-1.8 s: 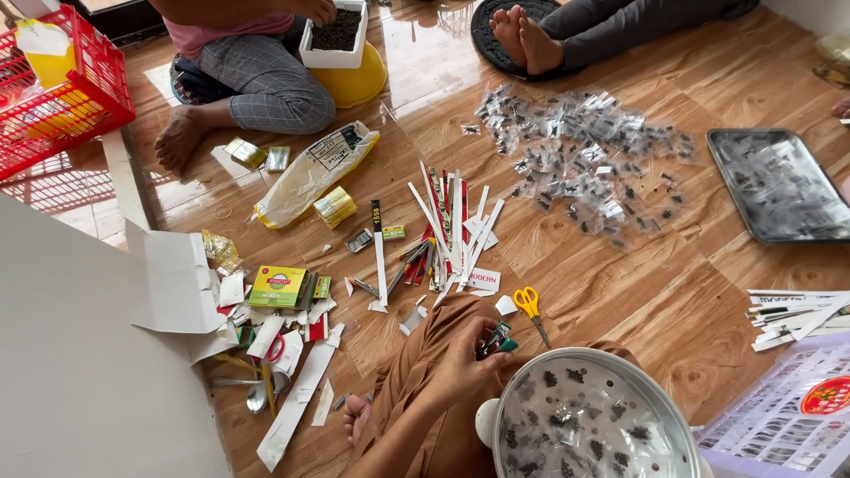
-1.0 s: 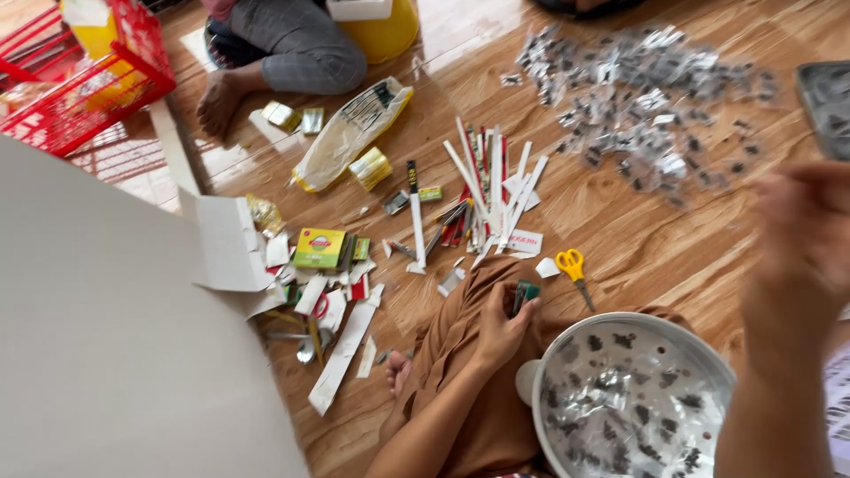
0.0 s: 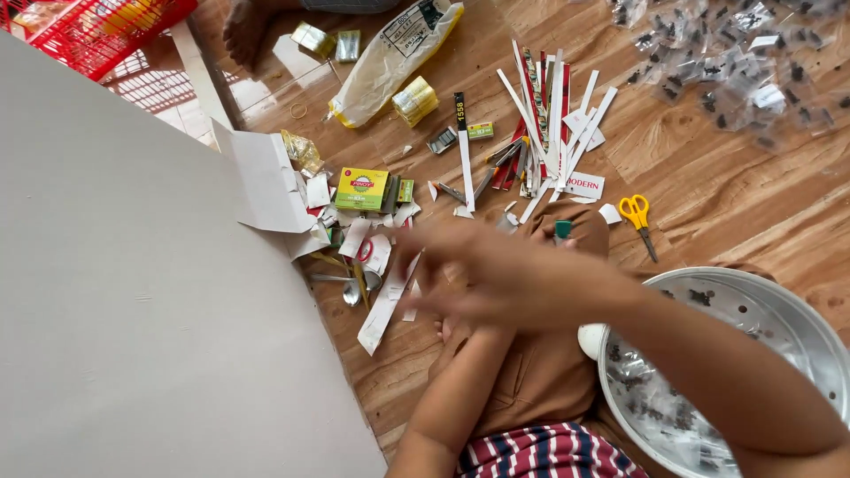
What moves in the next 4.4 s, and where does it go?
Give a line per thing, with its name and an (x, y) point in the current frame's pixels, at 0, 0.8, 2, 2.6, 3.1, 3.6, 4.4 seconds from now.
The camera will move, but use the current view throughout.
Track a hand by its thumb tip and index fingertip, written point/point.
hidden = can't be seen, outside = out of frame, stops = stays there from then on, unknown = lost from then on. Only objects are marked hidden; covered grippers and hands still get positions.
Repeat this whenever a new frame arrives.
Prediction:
small green stapler: (562, 232) (529, 142) (597, 173) (678, 287) (690, 313) (696, 278) (746, 298)
long white cardboard strip: hidden hidden hidden (839, 264) (769, 261) (765, 197) (773, 246)
left hand: (568, 234)/(564, 221) (542, 159)/(526, 154) (610, 192)/(590, 198) (713, 319)/(699, 309) (709, 331)/(705, 316) (750, 302)/(739, 297) (793, 334)/(777, 316)
right hand: (434, 303)/(392, 245) outside (768, 339)/(779, 314) (738, 321)/(726, 327) (739, 338)/(734, 327) (811, 337)/(823, 328) (754, 338)/(761, 331)

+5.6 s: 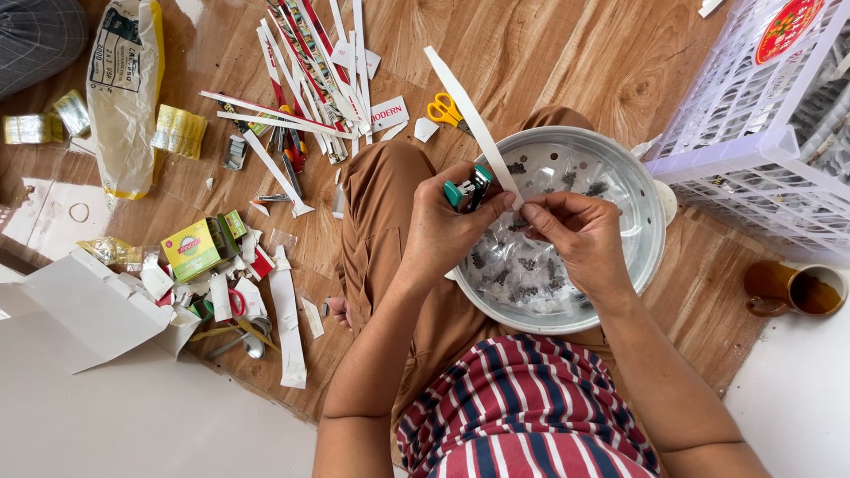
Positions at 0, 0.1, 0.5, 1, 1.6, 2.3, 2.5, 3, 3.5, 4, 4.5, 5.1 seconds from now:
small green stapler: (467, 189) (465, 189) (473, 195) (518, 205) (516, 208) (485, 182) (461, 184) (452, 207) (474, 207) (471, 199) (477, 194) (483, 194)
long white cardboard strip: (473, 123) (468, 123) (512, 133) (517, 142) (504, 113) (524, 102) (495, 103) (485, 116) (511, 114) (513, 137) (513, 129) (512, 137)
clear sachet of dark seeds: (518, 228) (518, 229) (538, 219) (542, 226) (539, 223) (530, 219) (491, 220) (486, 255) hidden hidden hidden hidden
clear sachet of dark seeds: hidden hidden hidden hidden hidden hidden hidden hidden (534, 224) (519, 239) stops
left hand: (522, 197)/(505, 186) (524, 194)/(506, 183) (492, 213)/(482, 174) (527, 216)/(524, 188) (523, 216)/(521, 193) (522, 230)/(504, 201) (511, 205)/(489, 202) (499, 227)/(483, 226) (512, 217)/(496, 216) (519, 208)/(514, 206) stops
right hand: (522, 206)/(524, 204) (523, 204)/(524, 202) (539, 193)/(544, 190) (542, 200)/(547, 198) (543, 210)/(545, 189) (522, 193)/(530, 192) (515, 211)/(523, 197) (536, 214)/(543, 207) (552, 209)/(555, 200) (526, 219)/(534, 212) (512, 236)/(518, 221) (512, 233)/(517, 225)

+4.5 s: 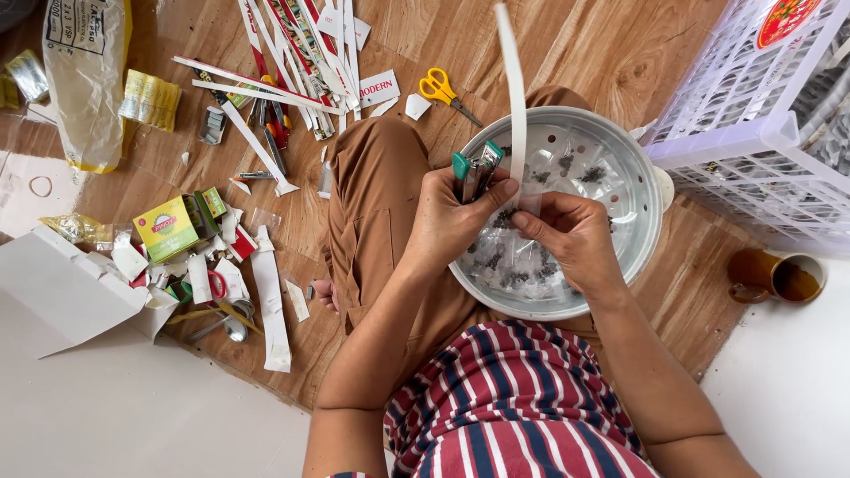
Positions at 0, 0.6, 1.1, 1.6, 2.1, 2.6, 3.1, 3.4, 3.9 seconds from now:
small green stapler: (475, 170) (481, 169) (488, 173) (504, 204) (510, 205) (492, 149) (471, 195) (489, 226) (465, 199)
long white cardboard strip: (515, 100) (514, 109) (534, 142) (525, 133) (536, 103) (515, 119) (533, 121) (573, 124) (482, 129)
clear sachet of dark seeds: (513, 218) (514, 222) (526, 219) (528, 228) (531, 214) (534, 200) hidden hidden hidden
clear sachet of dark seeds: hidden hidden hidden hidden hidden hidden hidden (546, 226) (515, 239)
left hand: (517, 184)/(508, 178) (521, 186)/(512, 179) (499, 188)/(493, 153) (513, 223)/(513, 189) (522, 219)/(521, 197) (531, 190)/(513, 167) (501, 210)/(493, 200) (515, 245)/(510, 239) (507, 212)/(494, 213)
right hand: (510, 216)/(516, 200) (510, 213)/(515, 204) (520, 208)/(527, 200) (518, 218)/(525, 211) (518, 232)/(530, 198) (536, 195)/(549, 166) (566, 257)/(562, 250) (550, 221)/(546, 196) (527, 239)/(531, 228)

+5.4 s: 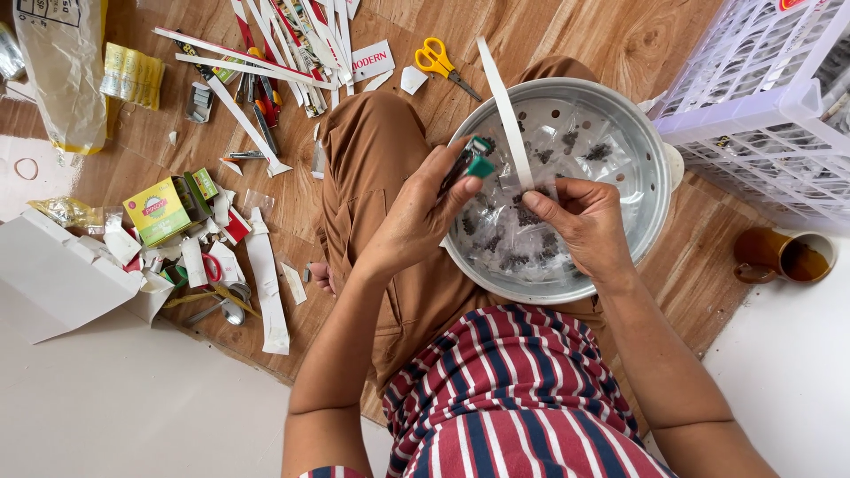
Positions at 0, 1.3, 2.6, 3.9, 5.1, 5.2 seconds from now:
small green stapler: (473, 162) (464, 161) (506, 196) (470, 188) (470, 172) (474, 176)
long white cardboard strip: (506, 114) (503, 127) (511, 94) (558, 66) (468, 80) (472, 85)
clear sachet of dark seeds: hidden hidden hidden (532, 196) (513, 206) (514, 199)
left hand: (485, 181)/(481, 147) (518, 186)/(490, 170) (517, 209)/(517, 184) (507, 205)/(490, 206) (505, 179)/(481, 197) (510, 182)/(480, 201)
right hand: (518, 198)/(524, 188) (514, 203)/(518, 194) (517, 205)/(529, 181) (541, 188)/(532, 153) (506, 211)/(514, 191) (510, 202)/(513, 192)

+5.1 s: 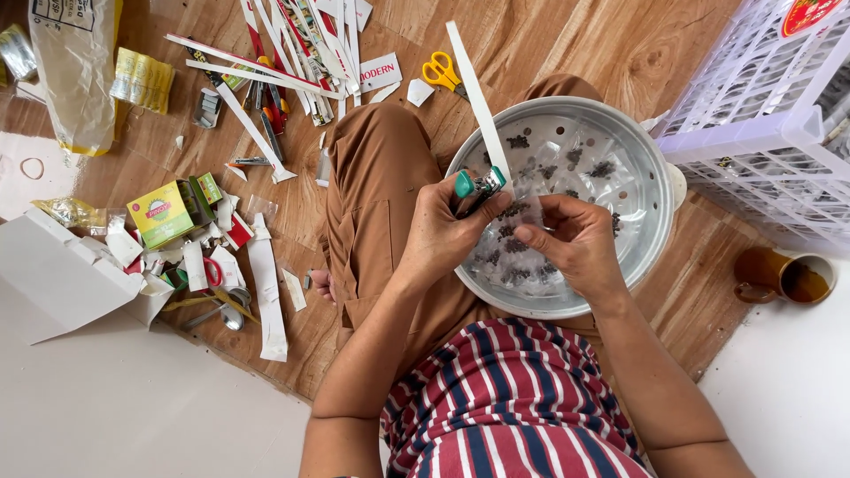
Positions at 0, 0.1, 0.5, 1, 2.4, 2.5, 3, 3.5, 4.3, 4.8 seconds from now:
small green stapler: (477, 189) (480, 193) (488, 189) (488, 188) (497, 172) (482, 157) (435, 197) (485, 219) (484, 196) (477, 189)
long white cardboard strip: (477, 100) (480, 105) (484, 104) (487, 105) (518, 99) (509, 110) (472, 109) (553, 114) (458, 109) (462, 105)
clear sachet of dark seeds: (518, 223) (519, 216) (520, 211) (520, 214) (547, 194) (529, 205) hidden hidden hidden hidden
left hand: (511, 197)/(486, 214) (516, 201)/(486, 218) (521, 203)/(483, 218) (520, 201)/(491, 210) (519, 208)/(504, 165) (522, 196)/(502, 162) (472, 198)/(459, 198) (507, 233)/(504, 222) (523, 208)/(500, 217) (510, 194)/(487, 209)
right hand: (511, 227)/(519, 208) (515, 218)/(518, 209) (512, 214)/(515, 209) (510, 216)/(515, 211) (526, 205)/(547, 166) (516, 213)/(539, 168) (529, 229)/(528, 219) (530, 201)/(536, 189) (511, 218)/(519, 198) (503, 234)/(508, 213)

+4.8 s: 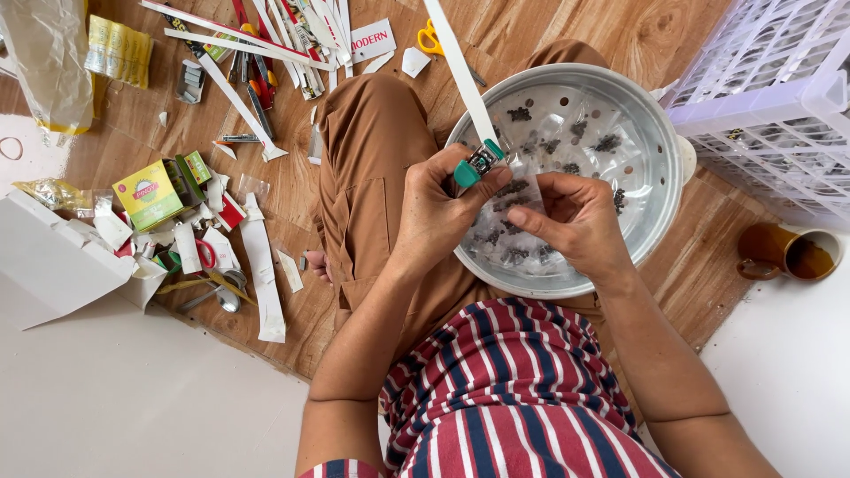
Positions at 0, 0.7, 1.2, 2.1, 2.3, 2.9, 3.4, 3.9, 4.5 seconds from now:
small green stapler: (477, 166) (476, 157) (492, 186) (459, 139) (393, 126) (481, 212) (498, 201) (483, 176) (481, 169)
long white cardboard strip: (460, 73) (480, 80) (493, 82) (467, 72) (388, 72) (609, 144) (576, 97) (474, 80) (456, 81)
clear sachet of dark seeds: (518, 202) (520, 197) (525, 206) (514, 188) (457, 157) hidden hidden hidden hidden
clear sachet of dark seeds: hidden hidden hidden hidden hidden (564, 186) (545, 203) (529, 211) (515, 207)
left hand: (512, 171)/(487, 187) (508, 173)/(487, 161) (502, 204)/(499, 158) (500, 153)/(481, 141) (449, 133)/(430, 133) (512, 221)/(495, 209) (528, 210)/(515, 199) (514, 185)/(500, 189) (506, 179)/(479, 190)
right hand: (504, 214)/(509, 192) (508, 191)/(514, 184) (515, 187)/(522, 176) (507, 221)/(531, 149) (524, 237)/(516, 194) (555, 184)/(577, 152) (542, 185)/(548, 169) (546, 226)/(544, 216) (496, 228)/(503, 199)

